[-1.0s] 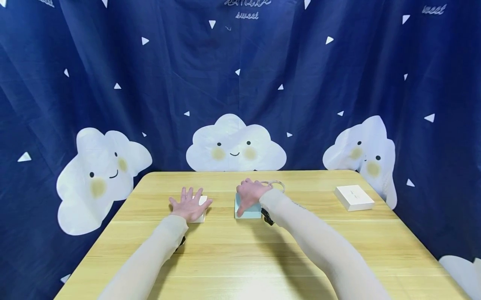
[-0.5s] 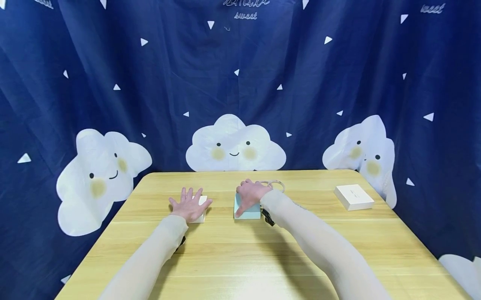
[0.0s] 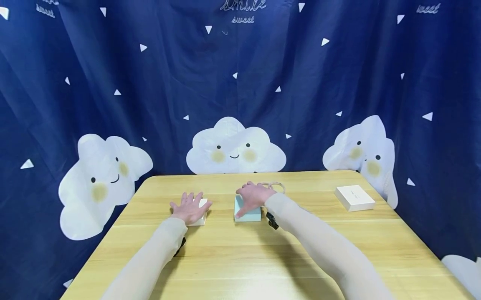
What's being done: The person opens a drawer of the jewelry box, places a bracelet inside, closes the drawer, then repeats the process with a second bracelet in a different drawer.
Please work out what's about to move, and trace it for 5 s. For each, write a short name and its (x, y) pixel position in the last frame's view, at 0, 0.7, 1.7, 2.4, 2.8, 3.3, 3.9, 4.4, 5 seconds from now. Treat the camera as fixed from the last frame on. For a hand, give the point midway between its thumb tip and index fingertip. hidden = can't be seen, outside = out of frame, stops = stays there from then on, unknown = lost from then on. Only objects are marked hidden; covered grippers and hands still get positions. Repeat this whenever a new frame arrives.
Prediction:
left hand: (203, 198) (215, 194) (248, 193) stops
right hand: (234, 206) (244, 202) (259, 201) (263, 201) (262, 205) (260, 209) stops

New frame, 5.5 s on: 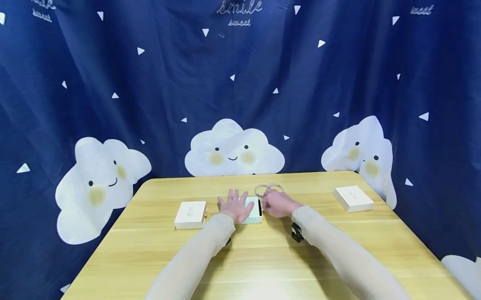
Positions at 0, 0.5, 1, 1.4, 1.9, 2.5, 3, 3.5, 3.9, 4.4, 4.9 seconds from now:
right hand: (264, 212) (266, 211) (275, 210) (277, 211) (277, 211) (276, 198) (274, 191) stops

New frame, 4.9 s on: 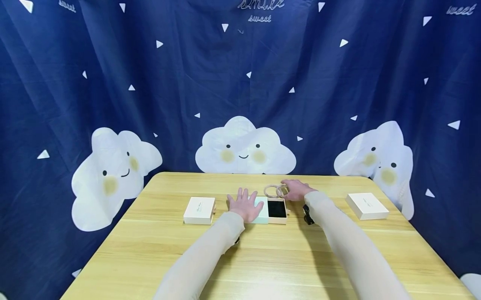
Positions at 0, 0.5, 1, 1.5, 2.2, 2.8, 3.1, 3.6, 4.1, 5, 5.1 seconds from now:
pale pink bangle bracelet: (285, 191) (286, 191) (288, 191) (290, 190) (287, 193) (284, 198) (281, 201) (279, 203) (278, 204) stops
right hand: (281, 191) (282, 190) (284, 190) (285, 189) (281, 194) (280, 198) (278, 200) (274, 205) (273, 206) (267, 207) (266, 207)

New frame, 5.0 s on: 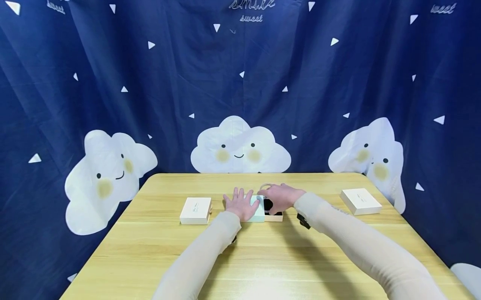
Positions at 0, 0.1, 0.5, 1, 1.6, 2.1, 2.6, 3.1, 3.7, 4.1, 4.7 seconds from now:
right hand: (262, 206) (262, 205) (261, 205) (262, 204) (270, 207) (275, 208) (275, 208) (273, 207) (269, 206) stops

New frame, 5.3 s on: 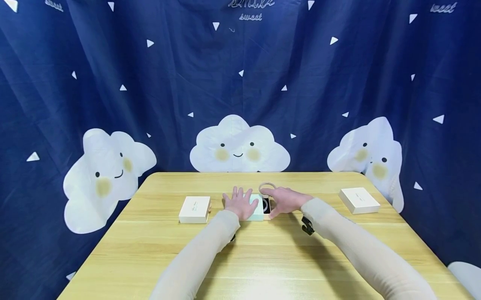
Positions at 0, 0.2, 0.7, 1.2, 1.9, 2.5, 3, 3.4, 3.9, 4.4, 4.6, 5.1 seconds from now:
left hand: (253, 194) (253, 194) (253, 195) (253, 195) (253, 194) (253, 195) (253, 195) (253, 195) (253, 197) (254, 198) (256, 201) (251, 208)

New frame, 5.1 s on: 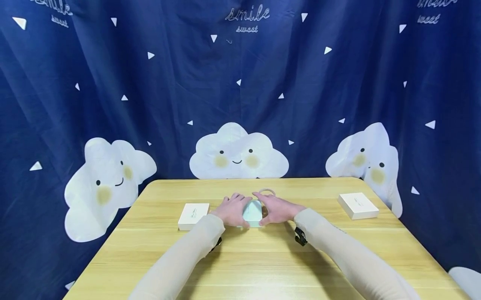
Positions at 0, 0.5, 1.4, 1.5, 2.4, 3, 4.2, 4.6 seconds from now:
mint green jewelry box with sliding drawer: (250, 214) (247, 213) (229, 214) (228, 214) (223, 216) stops
left hand: (250, 214) (247, 213) (229, 213) (228, 213) (223, 216) (231, 209) (240, 202) (241, 203)
right hand: (253, 209) (251, 207) (233, 208) (232, 208) (227, 211) (229, 213) (253, 209) (263, 208)

